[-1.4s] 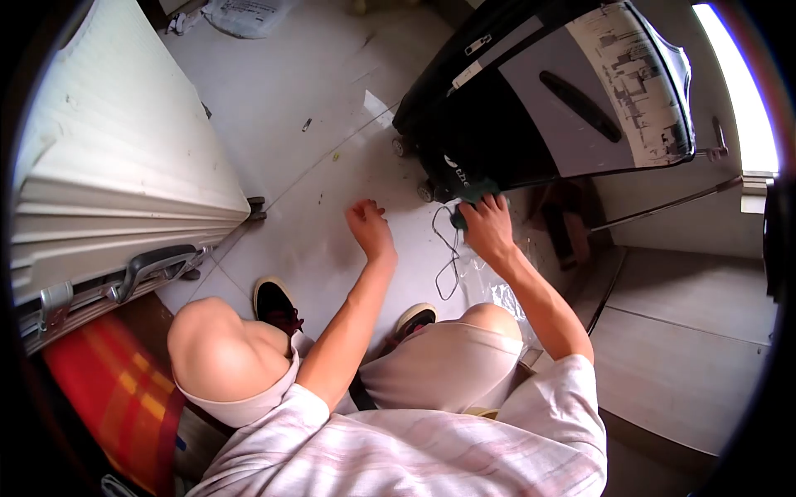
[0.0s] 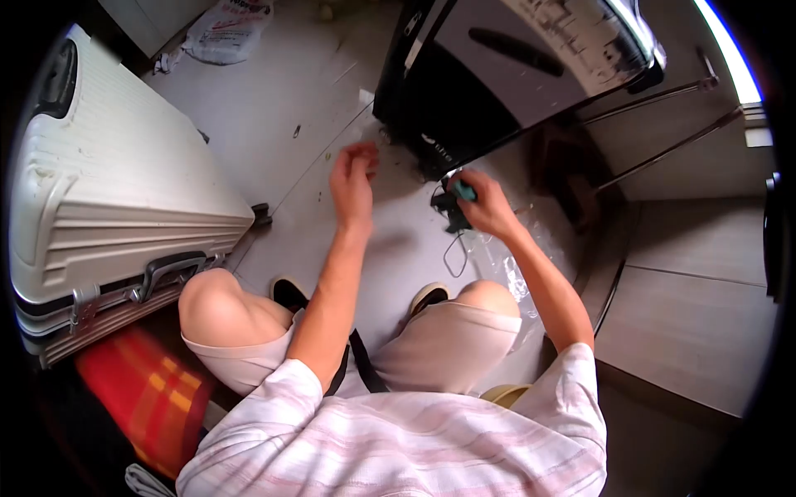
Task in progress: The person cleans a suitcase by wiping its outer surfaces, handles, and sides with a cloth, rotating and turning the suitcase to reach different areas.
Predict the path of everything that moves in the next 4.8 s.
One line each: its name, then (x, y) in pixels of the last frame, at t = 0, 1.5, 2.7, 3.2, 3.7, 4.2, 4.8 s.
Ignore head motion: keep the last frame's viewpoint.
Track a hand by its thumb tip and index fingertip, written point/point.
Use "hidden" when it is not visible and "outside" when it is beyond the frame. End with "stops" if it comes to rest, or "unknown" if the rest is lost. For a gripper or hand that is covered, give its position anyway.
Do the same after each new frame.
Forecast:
green cleaning cloth: (455, 205) (361, 117) (478, 153) outside outside (669, 94) (593, 65)
left hand: (361, 158)/(369, 149) (346, 149)/(346, 131) (465, 157)/(479, 121) (482, 173)/(461, 123) (506, 187)/(474, 122) (513, 177)/(494, 114) (500, 192)/(477, 134)
right hand: (461, 201)/(451, 188) (388, 38)/(374, 25) (465, 159)/(503, 124) outside outside (657, 123)/(681, 92) (550, 80)/(547, 50)

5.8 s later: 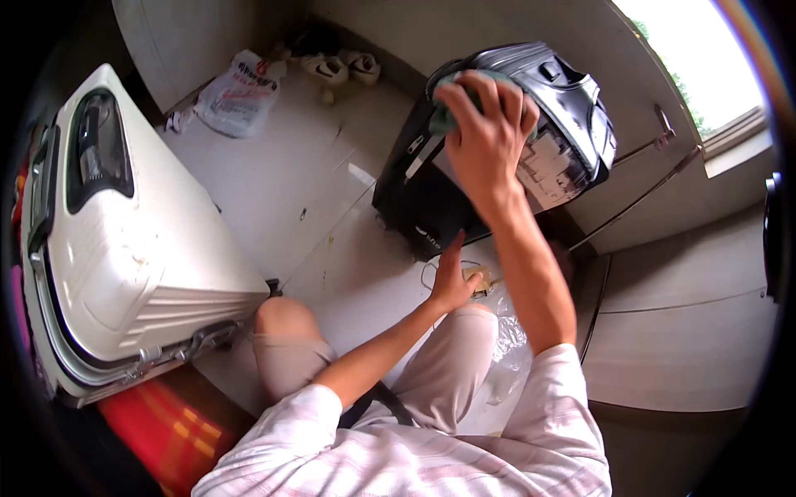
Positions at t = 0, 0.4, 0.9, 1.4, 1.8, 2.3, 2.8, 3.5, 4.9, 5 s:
green cleaning cloth: (458, 99) (402, 205) (426, 216) (565, 210) (481, 254) (447, 264) (422, 253) (430, 239) (445, 270) (453, 267)
left hand: (479, 274)/(459, 233) (472, 279)/(459, 245) (412, 269)/(389, 258) (446, 253)/(425, 233) (419, 254)/(406, 235) (388, 266)/(383, 252) (381, 270)/(376, 257) (401, 269)/(393, 256) (389, 249)/(391, 239) (396, 246)/(397, 237)
right hand: (460, 119)/(444, 98) (402, 201)/(398, 192) (415, 234)/(406, 228) (559, 230)/(555, 213) (468, 268)/(463, 265) (437, 277)/(433, 273) (402, 270)/(403, 265) (421, 258)/(418, 254) (447, 278)/(438, 270) (453, 275)/(446, 265)

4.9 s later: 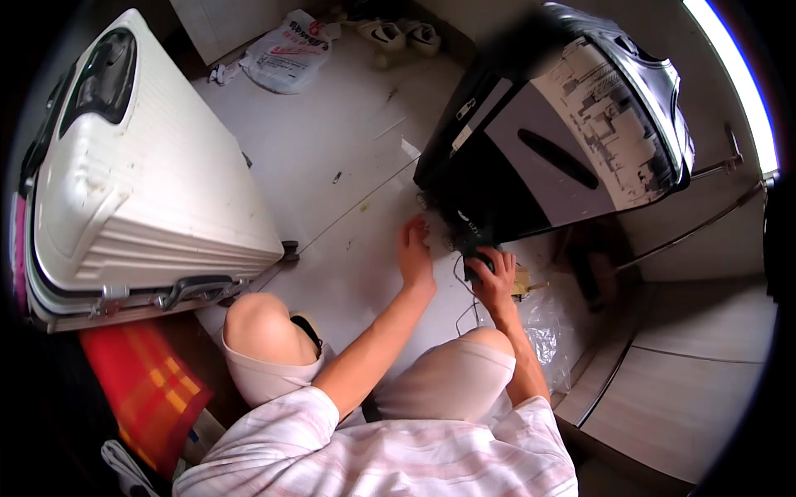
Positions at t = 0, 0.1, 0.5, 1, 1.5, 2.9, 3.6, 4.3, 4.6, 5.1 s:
green cleaning cloth: (479, 263) (489, 262) (525, 206) hidden (688, 81) (704, 62) (623, 34) outside (628, 22) (684, 95)
left hand: (417, 227)/(422, 216) (425, 223)/(430, 214) (479, 211)/(504, 210) unknown
right hand: (479, 273)/(471, 261) (487, 271)/(480, 257) (529, 242)/(533, 197) unknown

